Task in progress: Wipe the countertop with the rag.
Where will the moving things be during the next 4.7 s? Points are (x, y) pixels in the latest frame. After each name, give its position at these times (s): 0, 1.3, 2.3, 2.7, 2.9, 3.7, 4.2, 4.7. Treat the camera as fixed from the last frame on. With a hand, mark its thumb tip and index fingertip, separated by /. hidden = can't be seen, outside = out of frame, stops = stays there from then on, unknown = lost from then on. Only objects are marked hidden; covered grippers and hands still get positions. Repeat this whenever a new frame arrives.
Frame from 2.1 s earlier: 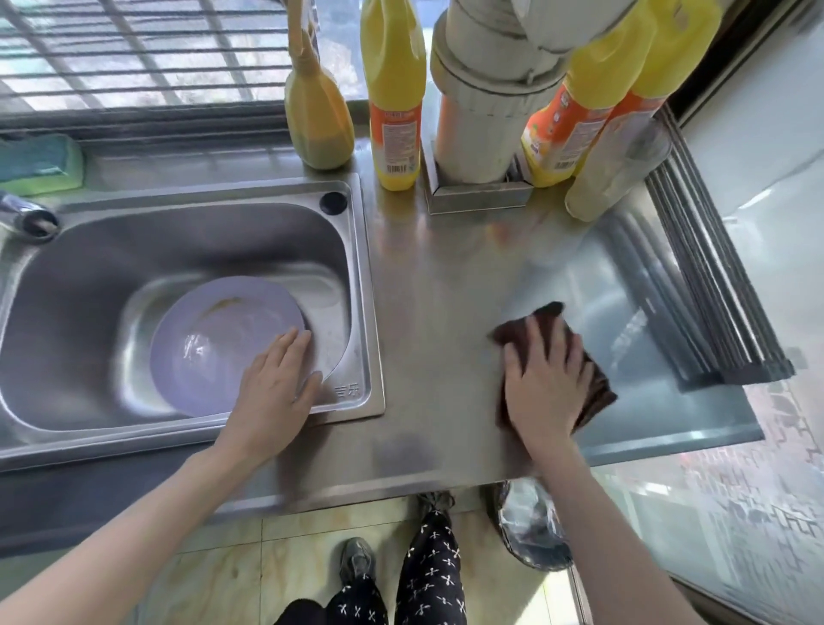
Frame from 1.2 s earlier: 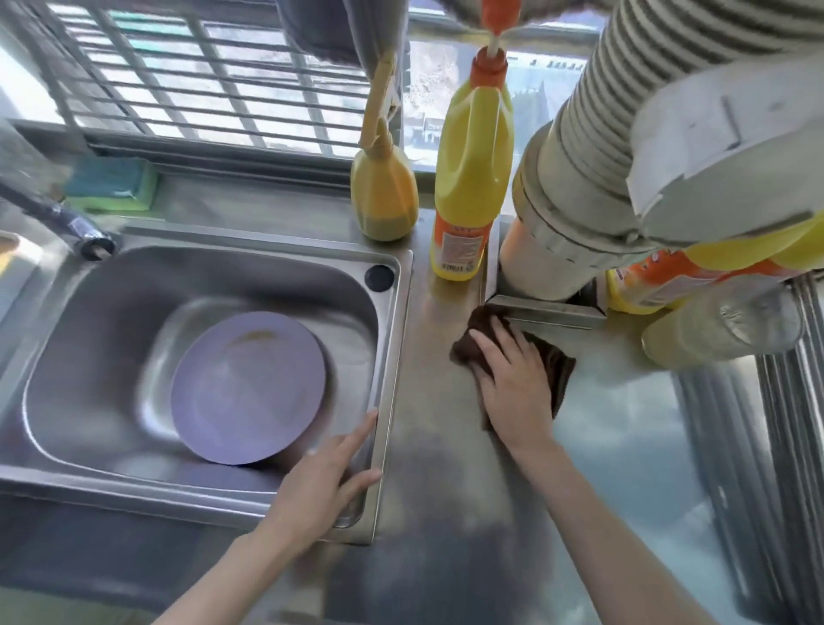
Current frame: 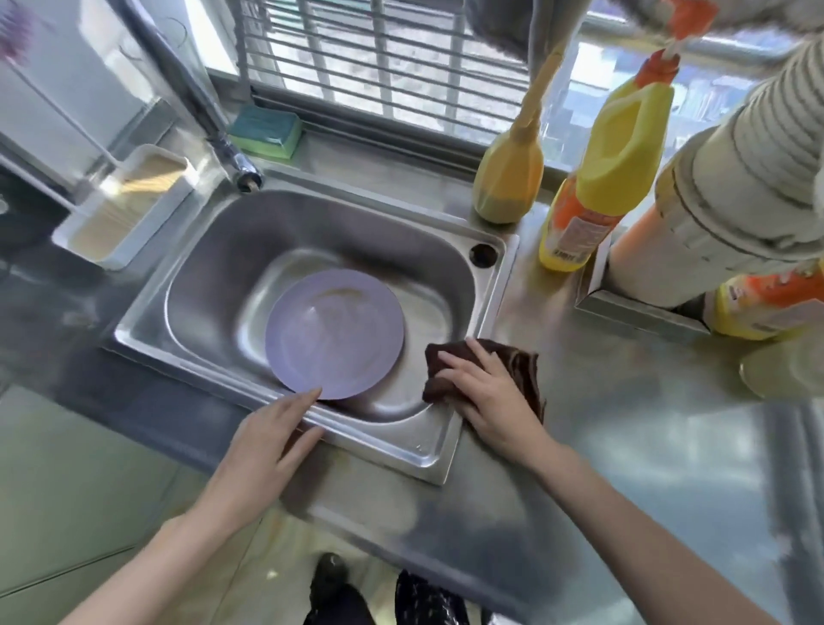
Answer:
dark brown rag: (485, 380) (442, 572) (387, 524) (273, 429) (311, 448) (131, 337) (76, 356) (72, 311)
left hand: (323, 428)/(324, 386) (165, 490)/(165, 429) (141, 488)/(160, 427) (92, 462)/(114, 417) (52, 437)/(65, 394) outside outside outside
right hand: (447, 391)/(437, 379) (412, 557)/(443, 536) (373, 494)/(408, 474) (226, 436)/(258, 389) (258, 418)/(318, 396) (88, 363)/(86, 338) (25, 399)/(18, 370) (6, 333)/(41, 289)

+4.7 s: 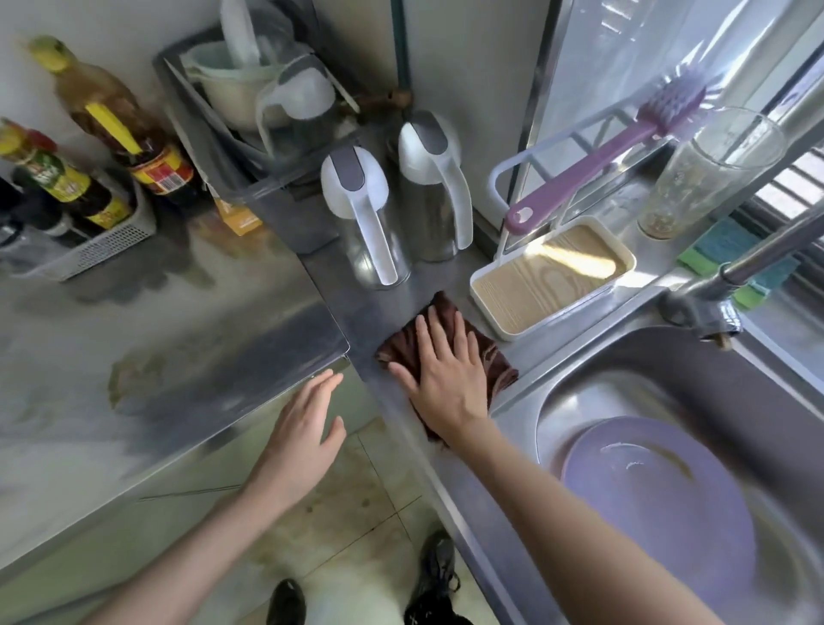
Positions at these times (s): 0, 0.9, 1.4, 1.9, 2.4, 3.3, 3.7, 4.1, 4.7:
dark brown rag: (445, 361) (378, 323) (301, 319) (251, 340) (230, 334) (162, 318) (163, 303) (192, 366) (76, 469)
left hand: (339, 412)/(340, 369) (243, 400)/(243, 357) (180, 396)/(152, 342) (133, 444)/(43, 390) (132, 441)/(62, 372) (125, 456)/(93, 392) (55, 464)/(10, 450) (30, 512)/outside (27, 515)/outside
right hand: (393, 358)/(425, 317) (332, 317)/(342, 289) (251, 312)/(278, 275) (205, 341)/(227, 307) (187, 344)/(204, 310) (119, 342)/(130, 318) (120, 316)/(128, 290) (155, 362)/(178, 329) (23, 504)/(52, 461)

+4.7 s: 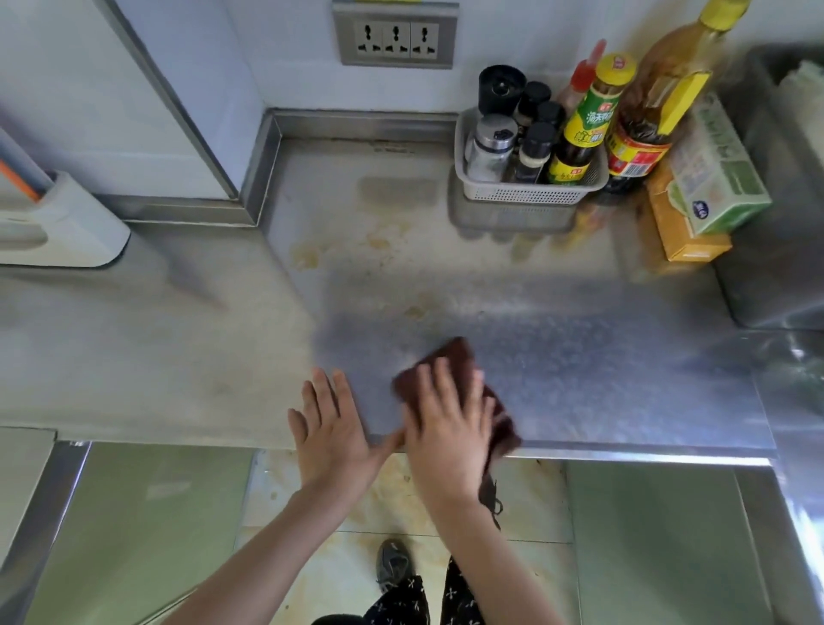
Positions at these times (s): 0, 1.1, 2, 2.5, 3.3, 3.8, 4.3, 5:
dark brown rag: (455, 402) (457, 307) (401, 213) (400, 174) (323, 180) (346, 213) (359, 261) (268, 413)
left hand: (410, 421)/(333, 364) (380, 342)/(346, 316) (313, 283)/(263, 252) (316, 287)/(266, 253) (249, 289)/(216, 270) (237, 323)/(218, 298) (200, 389)/(200, 341) (166, 436)/(184, 391)
right hand: (408, 406)/(422, 373) (431, 327)/(411, 297) (371, 216)/(363, 201) (368, 165)/(371, 152) (291, 177)/(278, 166) (314, 211)/(313, 204) (325, 257)/(328, 238) (249, 440)/(240, 391)

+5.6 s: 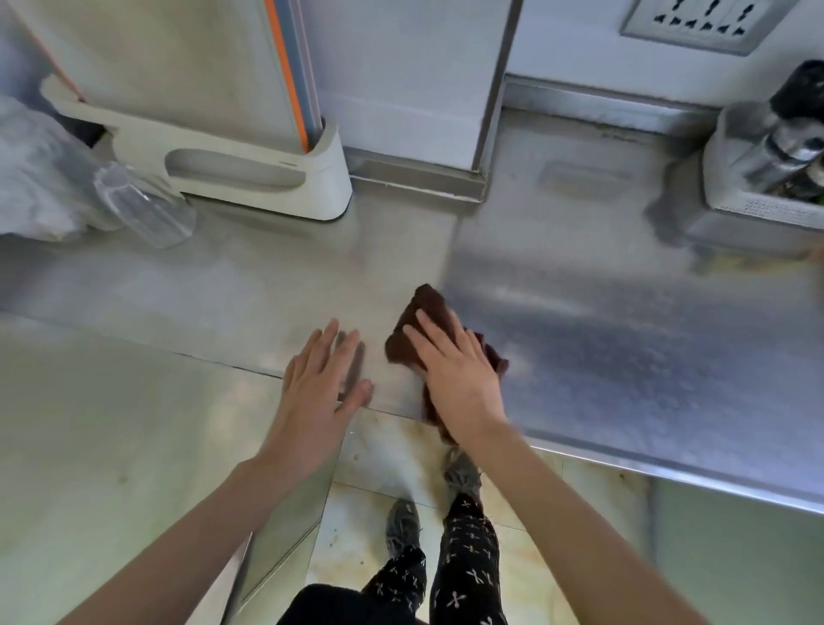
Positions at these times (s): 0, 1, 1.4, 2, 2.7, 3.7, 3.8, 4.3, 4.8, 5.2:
dark brown rag: (444, 354) (425, 235) (386, 265) (412, 339) (234, 450) (101, 329) (49, 301) outside outside outside
left hand: (369, 376)/(356, 325) (307, 309)/(279, 283) (288, 334)/(260, 298) (241, 446)/(218, 382) (101, 548)/(84, 466) (13, 432)/outside outside outside outside outside
right hand: (424, 356)/(408, 318) (402, 242)/(393, 216) (370, 270)/(349, 252) (379, 337)/(386, 304) (209, 490)/(182, 453) (84, 370)/(56, 366) (10, 342)/outside outside outside outside

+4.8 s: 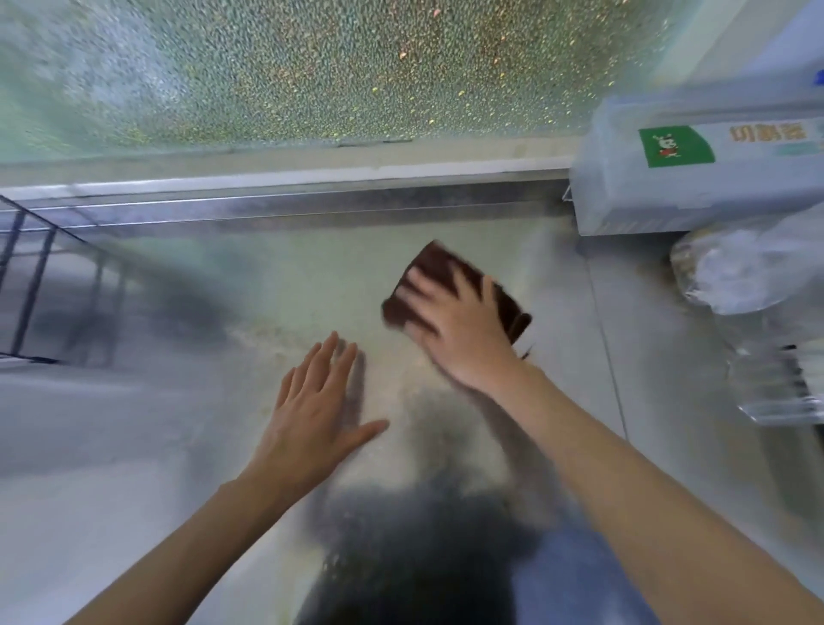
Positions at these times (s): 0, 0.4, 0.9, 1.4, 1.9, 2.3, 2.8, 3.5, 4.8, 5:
dark brown rag: (455, 305) (414, 364) (385, 485) (440, 559) (403, 624) (309, 590) (297, 537) (329, 370) (230, 297) (218, 289)
left hand: (391, 420)/(350, 331) (335, 485)/(274, 370) (298, 571)/(224, 463) (299, 563)/(232, 462) outside/(182, 519) outside/(178, 525) (177, 600)/(176, 467) (197, 531)/(182, 402) (144, 480)/(95, 380) (145, 480)/(91, 381)
right hand: (404, 315)/(396, 278) (357, 375)/(356, 340) (337, 520)/(336, 474) (399, 555)/(407, 505) (364, 618)/(382, 556) (267, 604)/(270, 544) (253, 552)/(253, 500) (282, 378)/(291, 338) (192, 313)/(184, 291) (180, 310)/(175, 286)

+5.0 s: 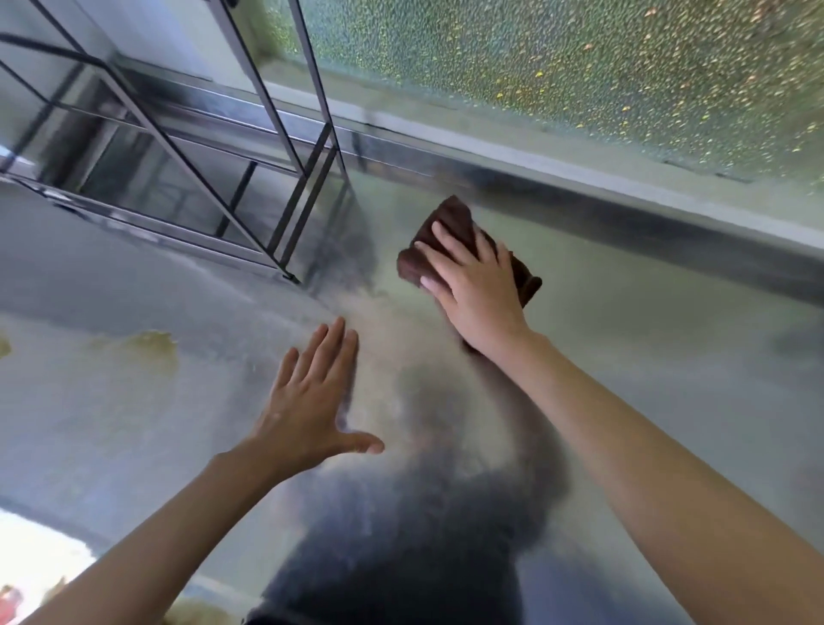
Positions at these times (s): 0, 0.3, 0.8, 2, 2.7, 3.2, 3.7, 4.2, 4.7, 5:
dark brown rag: (466, 267) (431, 321) (396, 364) (390, 514) (432, 565) (383, 518) (252, 497) (194, 467) (139, 465) (32, 429)
left hand: (392, 447)/(340, 321) (393, 445)/(340, 319) (356, 450)/(289, 345) (212, 544)/(231, 474) (221, 543)/(244, 450) (156, 540)/(161, 443) (28, 484)/outside outside outside outside
right hand: (425, 276)/(420, 247) (402, 339)/(381, 315) (369, 390)/(342, 365) (352, 510)/(360, 462) (404, 524)/(435, 485) (352, 481)/(380, 443) (204, 470)/(254, 426) (158, 433)/(206, 400) (108, 433)/(151, 401) outside/(23, 385)

